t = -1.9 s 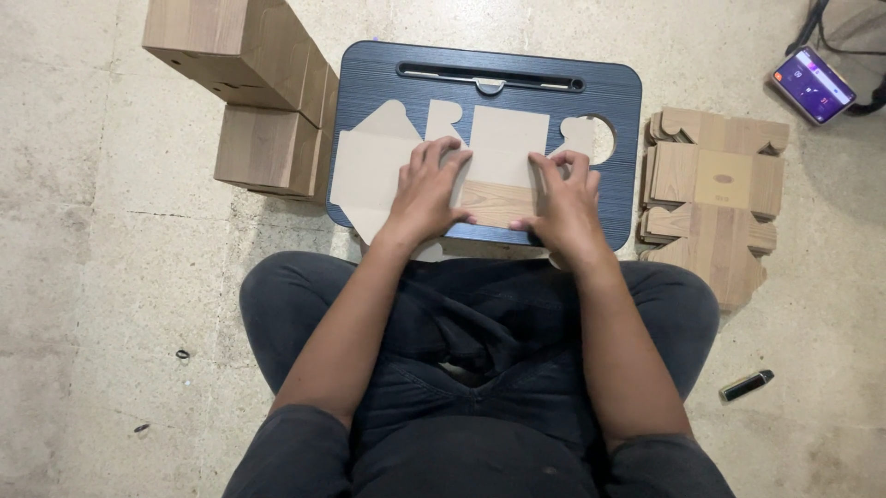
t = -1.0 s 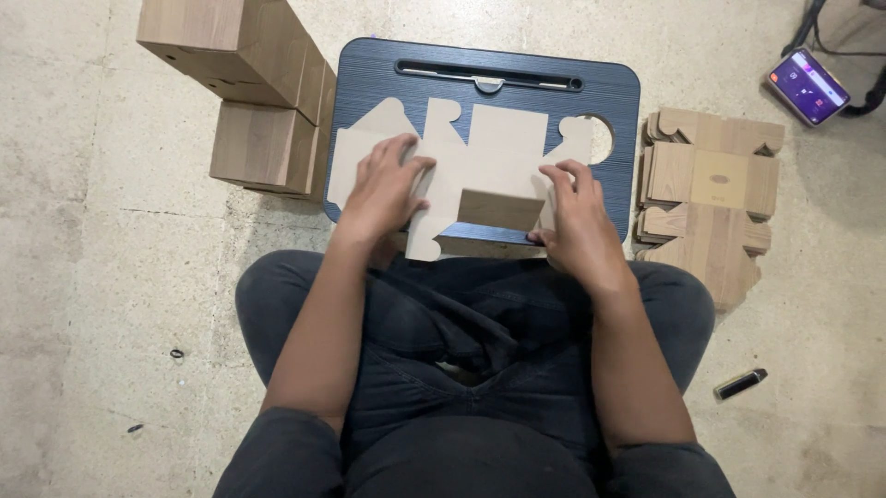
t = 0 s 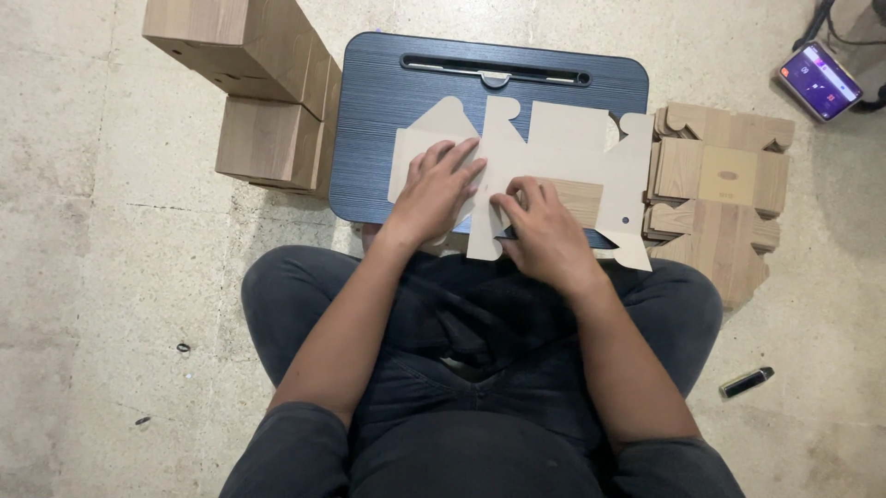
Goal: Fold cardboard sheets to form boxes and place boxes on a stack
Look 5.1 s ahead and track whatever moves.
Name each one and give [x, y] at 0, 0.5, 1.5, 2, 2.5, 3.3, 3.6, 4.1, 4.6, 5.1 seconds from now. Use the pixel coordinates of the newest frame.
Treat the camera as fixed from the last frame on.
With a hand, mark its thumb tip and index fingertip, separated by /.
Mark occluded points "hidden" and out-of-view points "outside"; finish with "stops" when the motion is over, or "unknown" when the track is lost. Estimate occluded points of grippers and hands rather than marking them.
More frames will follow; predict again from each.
wood-patterned cardboard box: [540, 169] [539, 164] [531, 167] [530, 167] [530, 167] [563, 179] stops
left hand: [472, 188]/[487, 166] [462, 209]/[481, 165] [476, 214]/[476, 160] [475, 214]/[476, 160] [475, 215]/[477, 164] [450, 204]/[470, 174] [446, 188]/[462, 160] [464, 207]/[464, 154] [456, 211]/[468, 162] [449, 210]/[464, 167]
right hand: [510, 246]/[499, 200] [496, 215]/[503, 188] [487, 222]/[515, 156] [507, 219]/[519, 159] [503, 218]/[512, 159] [489, 268]/[477, 202] [493, 223]/[489, 202] [477, 215]/[497, 177] [477, 218]/[495, 176] [484, 218]/[494, 177]

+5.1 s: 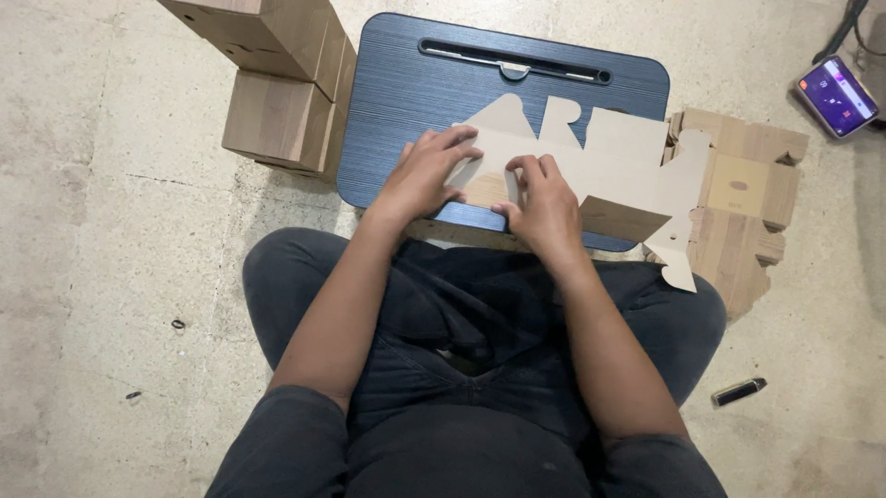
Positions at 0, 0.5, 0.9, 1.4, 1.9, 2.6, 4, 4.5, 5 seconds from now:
wood-patterned cardboard box: [584, 177] [585, 176] [551, 159] [545, 161] [520, 147] [516, 147] [508, 146] [512, 147] [518, 144]
left hand: [461, 202]/[480, 159] [457, 202]/[478, 154] [411, 184]/[434, 153] [527, 198]/[516, 151] [521, 197]/[526, 195] [521, 197]/[526, 193] [448, 215]/[457, 175] [462, 203]/[465, 199] [490, 194]/[484, 190]
right hand: [496, 212]/[510, 170] [503, 208]/[512, 170] [528, 217]/[527, 188] [637, 286]/[665, 189] [605, 266]/[607, 216] [563, 219]/[562, 216] [541, 197]/[542, 200] stops

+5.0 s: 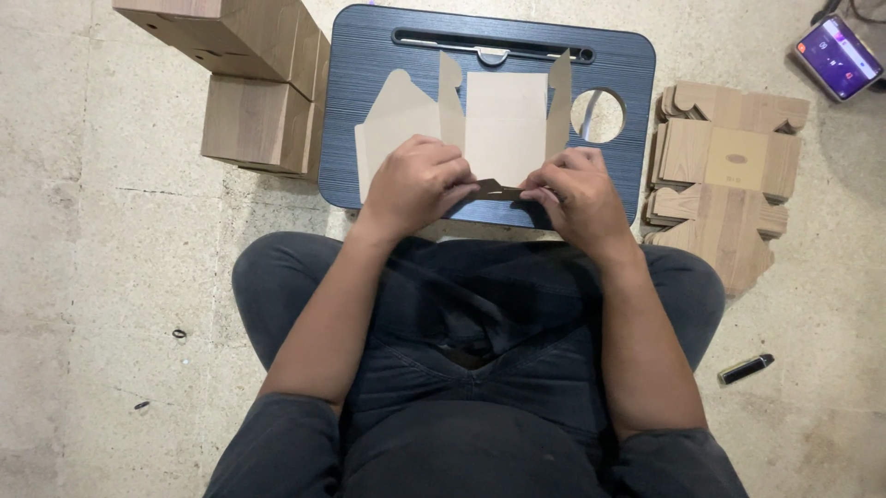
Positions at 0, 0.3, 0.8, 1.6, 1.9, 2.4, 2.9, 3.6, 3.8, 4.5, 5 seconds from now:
wood-patterned cardboard box: [496, 131] [499, 130] [494, 126] [504, 122] [534, 135] [534, 140] [558, 160] [549, 153] stops
left hand: [471, 185]/[464, 182] [492, 185]/[484, 189] [484, 180]/[480, 185] [484, 233]/[499, 207] [466, 192]/[461, 191] [449, 182]/[436, 195] [475, 239]/[476, 213] [495, 180]/[491, 176] [501, 181]/[500, 178] [518, 193]/[518, 185] [506, 179]/[505, 172]
right hand: [527, 191]/[530, 191] [526, 190]/[530, 190] [513, 200]/[526, 179] [511, 213]/[511, 192] [532, 240]/[518, 207] [504, 236]/[488, 185] [511, 186]/[505, 184] [520, 189]/[505, 176] [522, 188]/[508, 178] [535, 189]/[527, 179] [568, 232]/[545, 217]

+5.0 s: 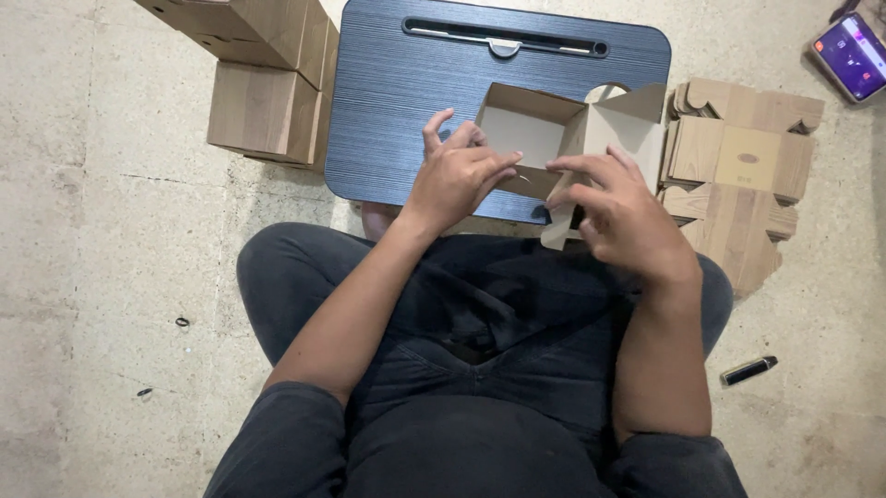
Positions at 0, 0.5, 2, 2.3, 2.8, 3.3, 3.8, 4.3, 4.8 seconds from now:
wood-patterned cardboard box: [556, 144] [555, 143] [560, 135] [538, 130] [508, 140] [494, 124] [539, 202] [540, 220] [509, 170]
left hand: [517, 171]/[515, 164] [512, 181]/[511, 172] [525, 179]/[519, 156] [545, 223]/[496, 152] [505, 199]/[445, 87] [495, 178]/[412, 64] [508, 272]/[523, 124] [513, 272]/[542, 138] [462, 107]/[506, 122]
right hand: [578, 226]/[555, 210] [556, 182]/[562, 186] [534, 180]/[533, 178] [569, 177]/[588, 168] [621, 213]/[610, 165] [613, 170]/[624, 157] [601, 206]/[579, 181] [596, 215]/[569, 171] [511, 282]/[541, 137]

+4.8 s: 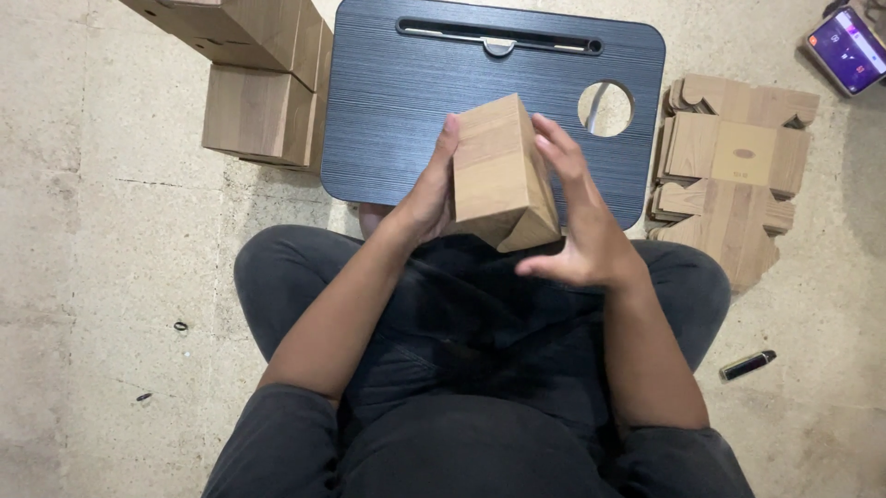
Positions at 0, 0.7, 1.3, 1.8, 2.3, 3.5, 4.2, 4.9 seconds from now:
wood-patterned cardboard box: [504, 172] [522, 183] [512, 162] [520, 173] [529, 176] [530, 175] [529, 178] [518, 172]
left hand: [455, 109]/[501, 123] [500, 203]/[492, 99] [488, 151]/[472, 103] [492, 151]/[481, 118] [504, 158]/[499, 132] [500, 154]/[496, 134] [501, 156]/[500, 138] [480, 146]/[499, 151]
right hand: [508, 284]/[536, 138] [563, 198]/[554, 127] [552, 204]/[521, 167] [542, 181]/[525, 174] [545, 180]/[547, 184] [549, 175]/[549, 182] [540, 180]/[540, 190] [595, 220]/[585, 111]

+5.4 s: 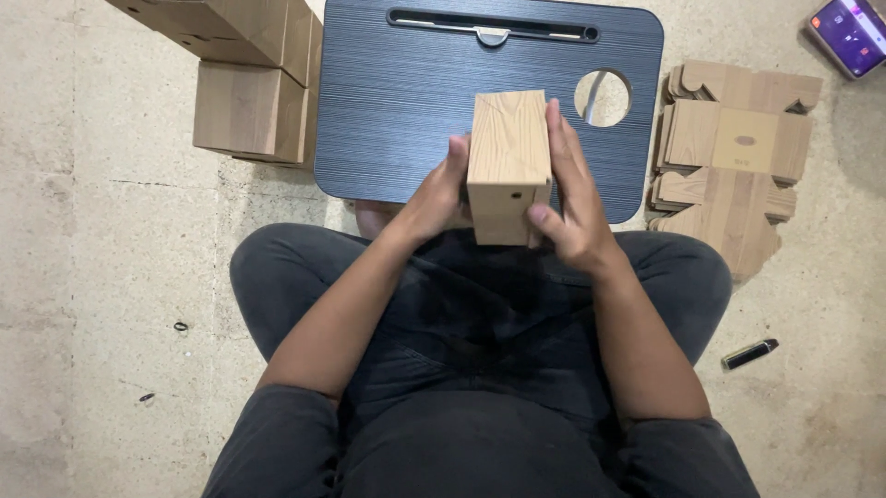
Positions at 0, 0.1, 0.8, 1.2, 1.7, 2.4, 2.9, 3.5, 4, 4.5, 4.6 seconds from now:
wood-patterned cardboard box: [509, 167] [519, 169] [524, 176] [522, 174] [518, 170] [501, 158] [521, 114] [242, 118] [185, 117] [195, 108] [194, 108]
left hand: [458, 136]/[508, 138] [477, 178]/[471, 96] [501, 177]/[488, 91] [500, 172]/[479, 86] [498, 174]/[472, 87] [484, 174]/[456, 85] [544, 210]/[490, 128] [312, 182]/[189, 137] [242, 149]/[141, 141] [254, 140]/[150, 130] [254, 140]/[151, 131]
right hand: [534, 205]/[554, 106] [551, 186]/[556, 107] [560, 170]/[563, 102] [558, 176]/[560, 105] [566, 182]/[563, 103] [528, 193]/[548, 99] [517, 176]/[572, 97] [487, 197]/[519, 116] [475, 212]/[496, 134] [475, 219]/[489, 138] [475, 221]/[488, 139]

